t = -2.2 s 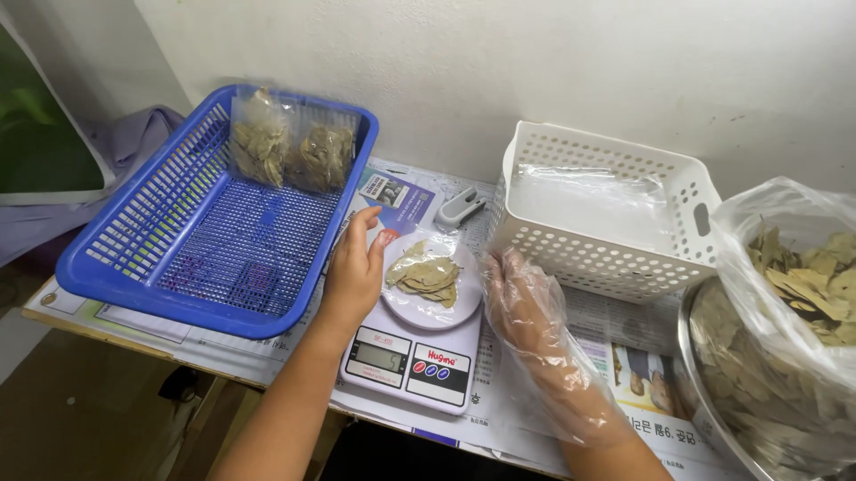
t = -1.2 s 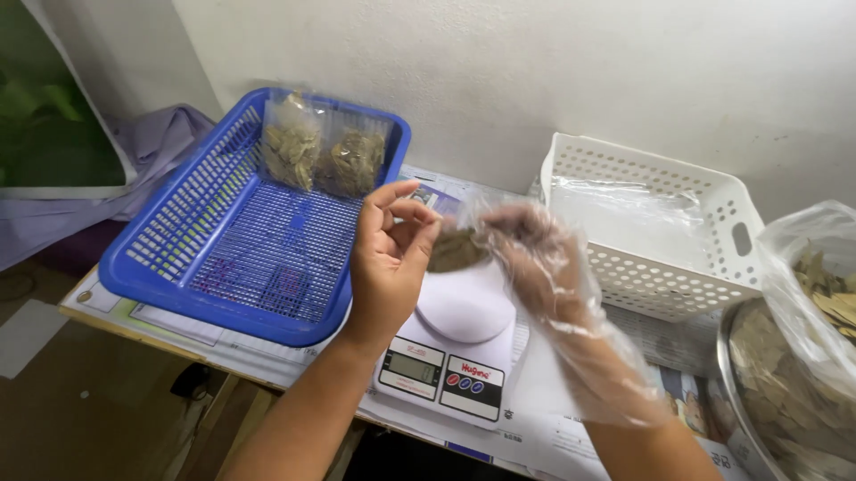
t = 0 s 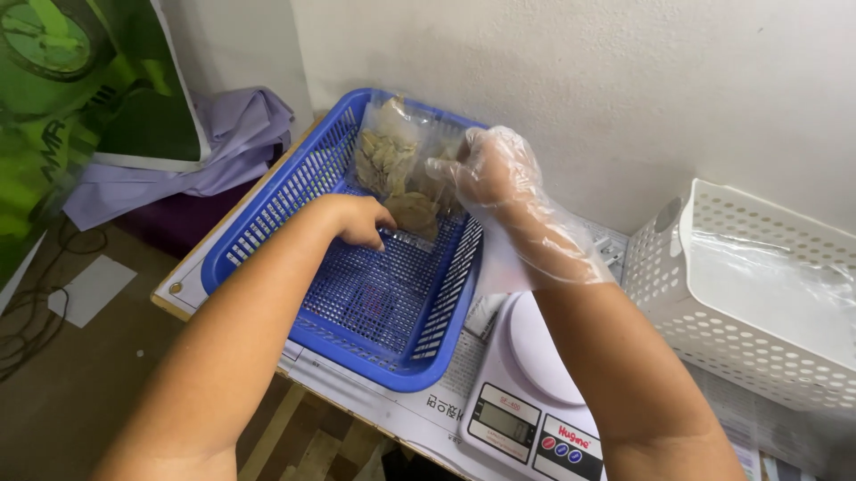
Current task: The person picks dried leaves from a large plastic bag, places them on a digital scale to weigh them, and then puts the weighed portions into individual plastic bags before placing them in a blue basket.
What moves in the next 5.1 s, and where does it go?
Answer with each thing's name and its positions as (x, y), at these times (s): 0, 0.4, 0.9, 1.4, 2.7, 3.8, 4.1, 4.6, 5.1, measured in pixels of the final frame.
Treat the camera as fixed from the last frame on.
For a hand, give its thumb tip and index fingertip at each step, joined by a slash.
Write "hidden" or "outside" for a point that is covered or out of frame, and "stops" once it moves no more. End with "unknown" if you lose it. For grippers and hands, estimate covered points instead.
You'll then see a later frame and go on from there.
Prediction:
small clear plastic bag of dried leaves: (417, 207) (429, 200) (447, 200) stops
small clear plastic bag: hidden hidden hidden hidden outside (775, 413) outside outside outside
left hand: (384, 245)/(395, 227) (399, 255)/(410, 227) (422, 230)/(424, 227) (706, 287)/(723, 273) (803, 433)/(772, 412) (726, 367)/(707, 337) (819, 410)/(767, 339) (848, 366)/(838, 355) outside
right hand: (439, 171)/(453, 166) (453, 172)/(458, 168) (540, 190)/(556, 147) outside/(755, 468) outside outside outside outside outside

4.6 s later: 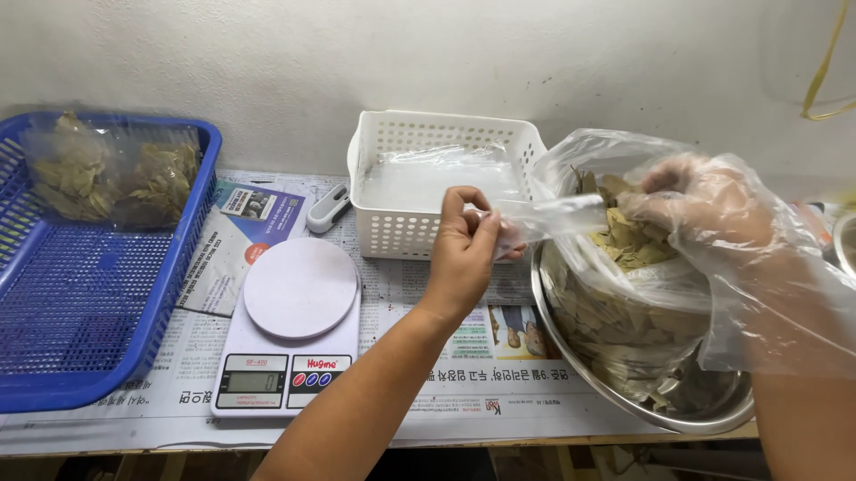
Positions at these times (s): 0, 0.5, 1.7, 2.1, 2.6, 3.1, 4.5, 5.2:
small clear plastic bag: (546, 219) (573, 229) (540, 225) (520, 245) (503, 269) (506, 272) (520, 267) (518, 266)
small pinch of dried leaves: (621, 196) (656, 147) (527, 214) (517, 231) (486, 260) (490, 269) (505, 261) (503, 262)
left hand: (499, 215)/(489, 209) (535, 223)/(518, 213) (523, 257)/(462, 218) (477, 262)/(462, 238) (461, 267)/(464, 247) (457, 269)/(467, 257) (467, 254)/(486, 241) (466, 256)/(485, 240)
right hand: (625, 209)/(638, 194) (668, 165)/(688, 151) (606, 188)/(584, 218) (575, 256)/(564, 259) (645, 310)/(629, 171) (617, 211)/(604, 207) (626, 210)/(633, 212) (657, 200)/(658, 178)

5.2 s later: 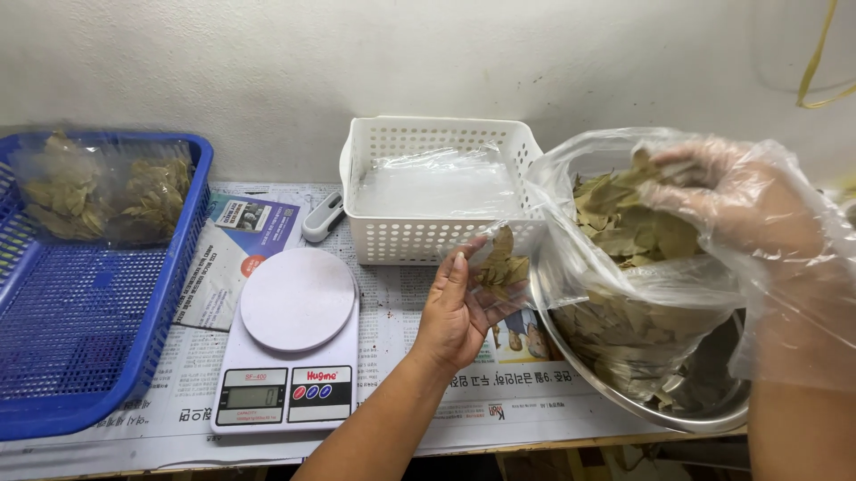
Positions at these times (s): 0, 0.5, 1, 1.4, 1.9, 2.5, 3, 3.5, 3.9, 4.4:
small clear plastic bag: (515, 267) (514, 268) (514, 265) (494, 260) (530, 222) (562, 220) (569, 225) (559, 216) (558, 213) (565, 227)
small pinch of dried leaves: (500, 263) (500, 263) (499, 259) (483, 255) (516, 215) (546, 215) (545, 223) (528, 220) hidden hidden
bunch of dried leaves: (642, 176) (626, 188) (668, 136) (621, 169) (609, 160) (592, 168) (591, 200) (584, 176) (568, 196) (570, 220)
left hand: (462, 259)/(481, 242) (462, 258)/(479, 241) (463, 256)/(476, 235) (462, 252)/(463, 230) (483, 215)/(497, 193) (557, 240)/(520, 195) (566, 255)/(537, 203) (550, 253)/(520, 197) (552, 252)/(520, 193) (557, 250)/(533, 190)
right hand: (653, 196)/(653, 174) (628, 209)/(610, 189) (683, 171)/(682, 147) (652, 184)/(629, 172) (639, 176)/(634, 175) (618, 174)/(608, 159) (591, 177)/(602, 158) (604, 119)/(635, 121) (610, 167)/(631, 161) (613, 202)/(610, 184)

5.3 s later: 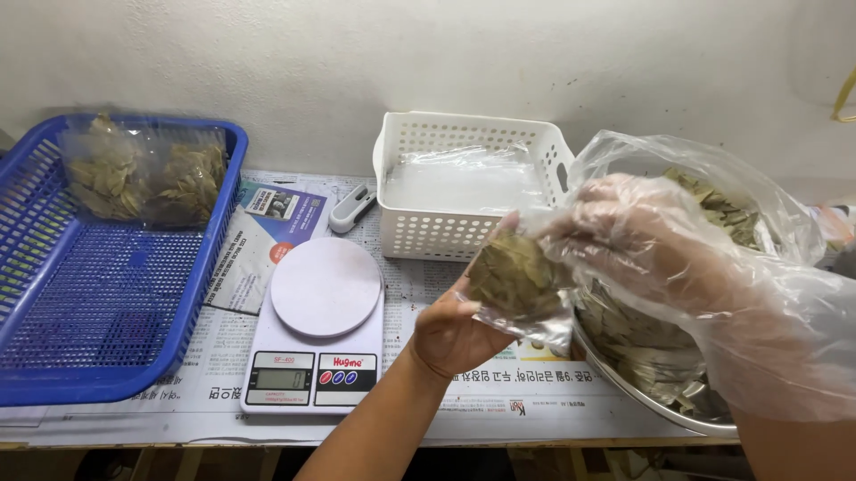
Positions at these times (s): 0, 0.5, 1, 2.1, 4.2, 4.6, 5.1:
small clear plastic bag: (519, 278) (512, 292) (492, 292) (507, 264) (474, 268) (324, 277) (308, 270)
bunch of dried leaves: (516, 275) (506, 292) (487, 293) (504, 262) (472, 267) (324, 277) (308, 271)
left hand: (480, 309)/(516, 220) (510, 317)/(523, 255) (479, 331)/(491, 265) (511, 286)/(507, 254) (473, 290)/(467, 254) (334, 288)/(327, 255) (240, 300)/(224, 258)
right hand: (565, 252)/(555, 236) (552, 298)/(534, 283) (560, 323)/(549, 307) (645, 230)/(635, 216) (547, 255)/(524, 236) (376, 251)/(371, 208) (324, 228)/(318, 221)

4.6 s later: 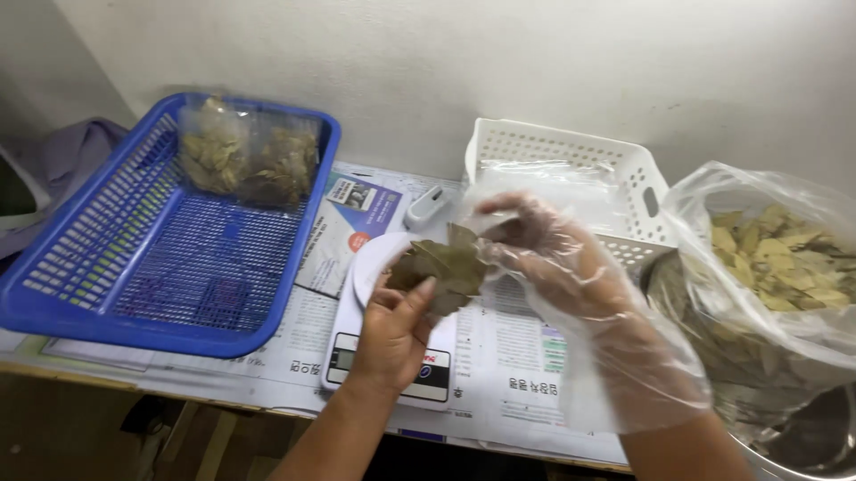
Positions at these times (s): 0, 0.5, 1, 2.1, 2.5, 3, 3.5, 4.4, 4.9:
small clear plastic bag: (441, 270) (400, 262) (394, 273) (396, 273) (377, 281) (197, 152) (220, 168) (235, 174) (235, 174)
blue plastic basket: (187, 227) (187, 227) (187, 227) (187, 227) (187, 227) (187, 227) (187, 227) (203, 236) (227, 237)
bunch of dried leaves: (441, 270) (400, 263) (394, 275) (395, 275) (374, 278) (182, 155) (207, 167) hidden hidden
left hand: (429, 282)/(420, 250) (344, 282)/(333, 241) (334, 280)/(333, 240) (390, 309)/(362, 244) (376, 286)/(353, 235) (169, 134)/(160, 96) (210, 217)/(223, 207) (159, 160)/(159, 156) (123, 207)/(113, 204)
right hand: (485, 251)/(479, 211) (408, 224)/(403, 217) (412, 226)/(407, 192) (408, 241)/(391, 204) (393, 295)/(379, 209) (228, 124)/(235, 145) (216, 145)/(220, 141) (315, 137)/(328, 117) (596, 255)/(615, 237)

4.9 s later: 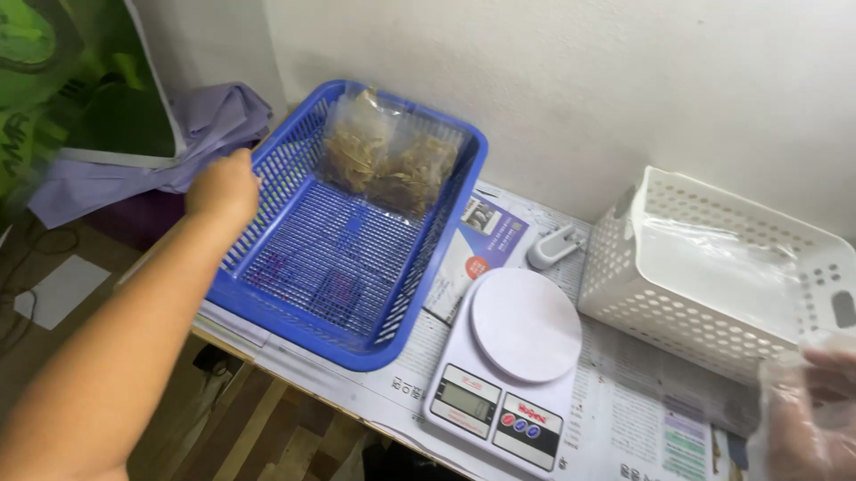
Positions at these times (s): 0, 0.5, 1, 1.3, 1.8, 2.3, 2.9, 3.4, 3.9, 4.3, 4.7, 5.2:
empty small clear plastic bag: hidden hidden hidden hidden hidden (772, 237) outside (796, 386) (837, 392) (827, 389) outside outside
blue plastic basket: (341, 227) (346, 235) (373, 251) stops
left hand: (255, 177)/(246, 172) (263, 185)/(256, 179) (418, 165)/(418, 124) (659, 237)/(664, 226) (650, 241)/(653, 244) (727, 232)/(704, 242) (852, 360)/(823, 347) (748, 337)/(742, 346) (783, 352)/(764, 356) (772, 352)/(754, 358) (796, 356)/(777, 362) (804, 356)/(778, 359)
right hand: (775, 364)/(806, 351) (823, 460)/outside (751, 370)/(759, 333) (754, 353)/(773, 329) (762, 358)/(790, 338) (811, 382)/outside outside outside outside outside outside outside

